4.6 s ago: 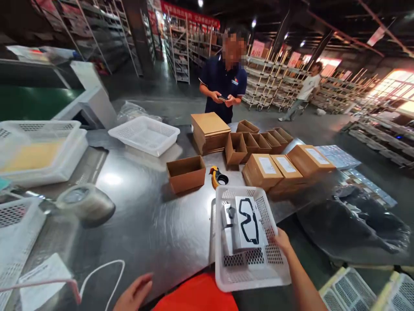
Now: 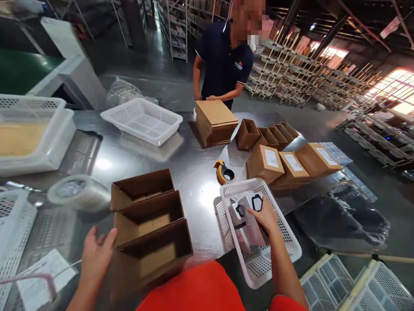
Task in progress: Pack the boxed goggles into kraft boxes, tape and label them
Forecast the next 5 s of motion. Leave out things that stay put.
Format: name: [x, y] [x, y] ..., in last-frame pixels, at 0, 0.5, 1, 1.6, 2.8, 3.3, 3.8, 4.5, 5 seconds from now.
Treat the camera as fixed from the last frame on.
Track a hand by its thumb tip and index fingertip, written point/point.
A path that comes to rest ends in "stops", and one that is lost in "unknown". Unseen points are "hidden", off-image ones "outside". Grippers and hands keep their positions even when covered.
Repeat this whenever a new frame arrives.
open kraft box: [153, 257] [158, 249] stops
shipping label strip: hidden hidden hidden [170, 234] [140, 218] [145, 225] [153, 218] [158, 229] [142, 237]
rubber band: hidden hidden hidden [175, 230] hidden [38, 271] [38, 271] [66, 254] hidden
left hand: [115, 225]/[96, 226] [118, 238]/[106, 226] [128, 243]/[123, 229] [150, 240]/[155, 226] outside unknown
right hand: [250, 209]/[264, 196] [223, 194]/[227, 193] [231, 186]/[231, 187] [187, 219]/[187, 209] [149, 237]/[161, 224] [154, 246]/[164, 239] [159, 241]/[170, 236] [152, 254]/[169, 243] [146, 250]/[157, 242]

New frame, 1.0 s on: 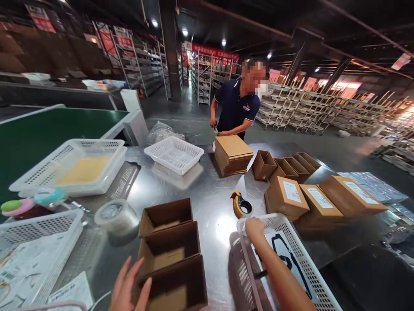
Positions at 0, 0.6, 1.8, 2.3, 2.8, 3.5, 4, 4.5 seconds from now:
shipping label strip: hidden [187, 271] [164, 250] [166, 258] [174, 251] [176, 264] [161, 271] [157, 270]
rubber band: hidden [191, 269] hidden [74, 296] [74, 296] [88, 284] hidden hidden
left hand: [146, 278]/[143, 261] [169, 276]/[175, 261] outside unknown
right hand: [247, 221]/[247, 223] [204, 256]/[205, 244] [170, 271]/[180, 258] [171, 284]/[181, 277] [177, 278]/[187, 274] [169, 294]/[184, 283] [165, 288]/[173, 279] [177, 285]/[171, 289]

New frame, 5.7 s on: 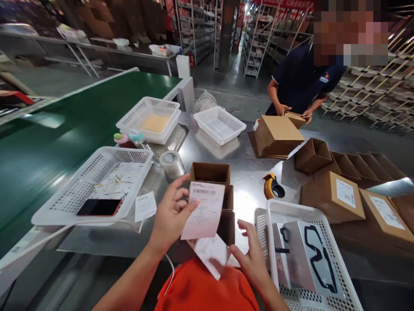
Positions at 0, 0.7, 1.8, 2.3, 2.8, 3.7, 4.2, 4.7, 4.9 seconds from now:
shipping label strip: [204, 225] [232, 229] hidden hidden hidden [204, 213] [199, 214] [188, 227] [180, 226]
boxed goggles: [314, 257] [314, 257] [314, 257] [314, 257] [306, 254] hidden hidden [249, 234] [247, 234]
left hand: [201, 200]/[190, 176] [228, 220]/[218, 231] unknown
right hand: [231, 242]/[236, 221] [254, 190]/[252, 195] [250, 207]/[251, 208] [254, 219]/[255, 219] [299, 249]/[322, 245] unknown

